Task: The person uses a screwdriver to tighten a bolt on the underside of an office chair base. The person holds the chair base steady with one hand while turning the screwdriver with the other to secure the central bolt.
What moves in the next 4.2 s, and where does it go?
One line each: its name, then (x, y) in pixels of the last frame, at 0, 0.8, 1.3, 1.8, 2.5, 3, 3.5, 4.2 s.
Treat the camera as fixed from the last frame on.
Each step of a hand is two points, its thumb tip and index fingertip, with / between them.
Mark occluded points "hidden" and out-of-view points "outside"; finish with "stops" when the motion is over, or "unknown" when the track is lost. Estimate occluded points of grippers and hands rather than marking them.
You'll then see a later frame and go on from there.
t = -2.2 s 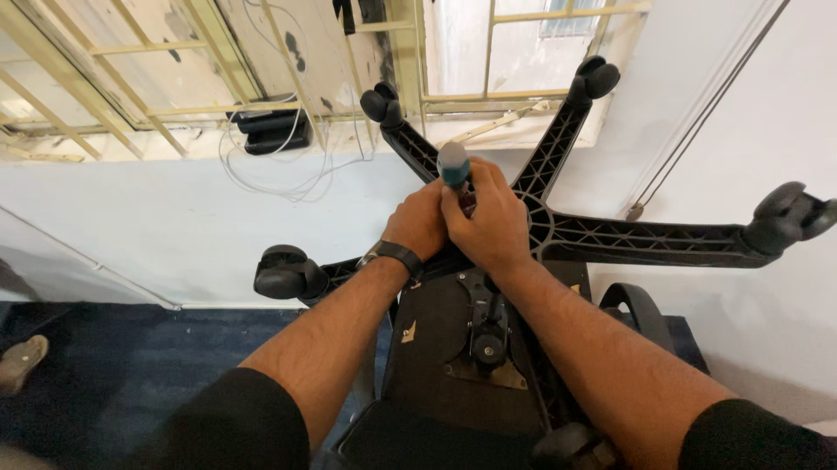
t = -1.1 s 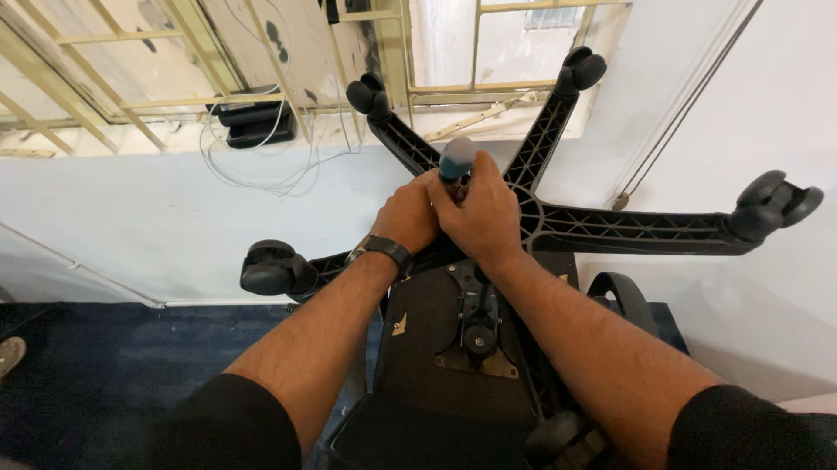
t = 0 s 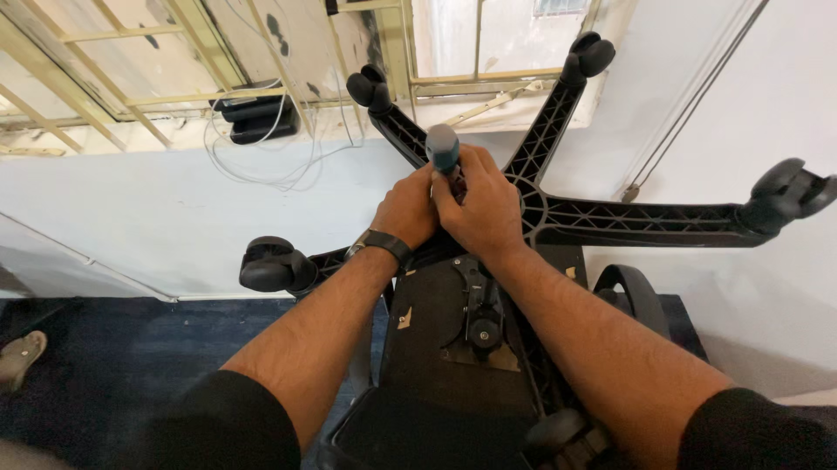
left hand: (446, 185)/(449, 171) (448, 187)/(447, 180) (442, 184)/(446, 175) (446, 188)/(446, 178) (444, 191)/(441, 185) (440, 188)/(446, 178) (436, 197)/(437, 191) (449, 187)/(444, 182)
right hand: (434, 174)/(448, 154) (425, 180)/(464, 162) (431, 176)/(448, 144) (425, 179)/(456, 147) (433, 178)/(447, 161) (429, 179)/(457, 154) (431, 178)/(458, 164) (428, 180)/(452, 146)

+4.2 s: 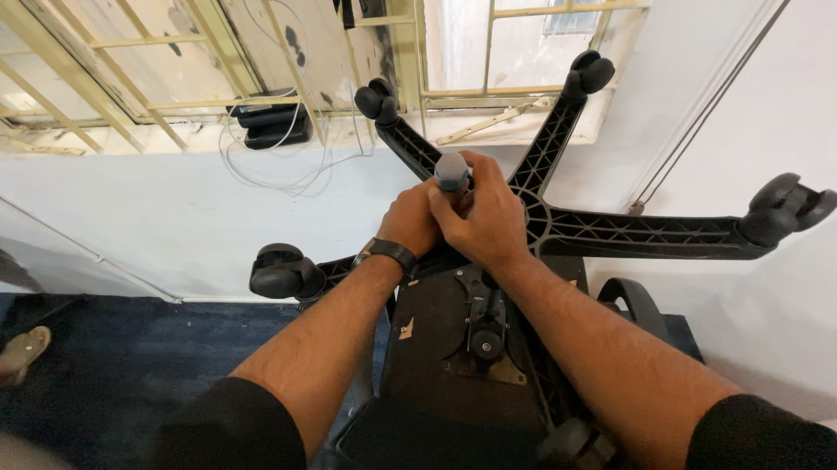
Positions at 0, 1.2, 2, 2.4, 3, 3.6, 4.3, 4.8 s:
right hand: (435, 192)/(459, 160) (441, 197)/(460, 160) (438, 189)/(468, 175) (439, 195)/(464, 162) (437, 187)/(468, 178) (433, 193)/(456, 165) (444, 191)/(457, 169) (438, 189)/(465, 182)

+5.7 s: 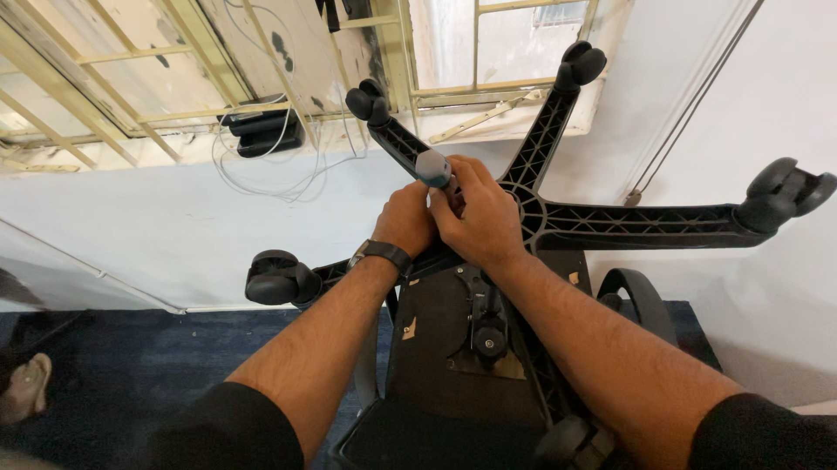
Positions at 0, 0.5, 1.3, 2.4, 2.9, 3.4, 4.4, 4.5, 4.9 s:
screwdriver with teal and grey handle: (441, 178) (449, 180) (448, 184) (444, 192) (447, 193) (455, 198) (441, 184) (441, 184) (451, 188)
right hand: (431, 191)/(444, 160) (430, 186)/(458, 169) (435, 194)/(449, 169) (425, 200)/(458, 174) (430, 197)/(444, 174) (428, 194)/(454, 175) (431, 198)/(443, 163) (429, 196)/(447, 172) (428, 197)/(454, 170)

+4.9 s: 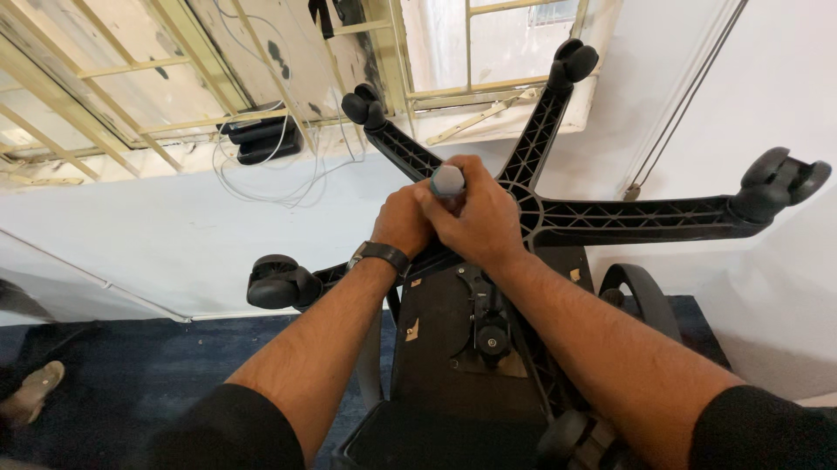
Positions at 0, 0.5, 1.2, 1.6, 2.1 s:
screwdriver with teal and grey handle: (449, 187) (491, 154) (454, 174) (449, 178) (454, 189)
left hand: (443, 201)/(442, 199) (455, 196)/(433, 165) (446, 187)/(447, 182) (447, 196)/(447, 187) (454, 196)/(461, 172)
right hand: (426, 196)/(451, 168) (468, 165)/(487, 153) (445, 181)/(455, 148) (440, 182)/(452, 157) (434, 195)/(458, 168)

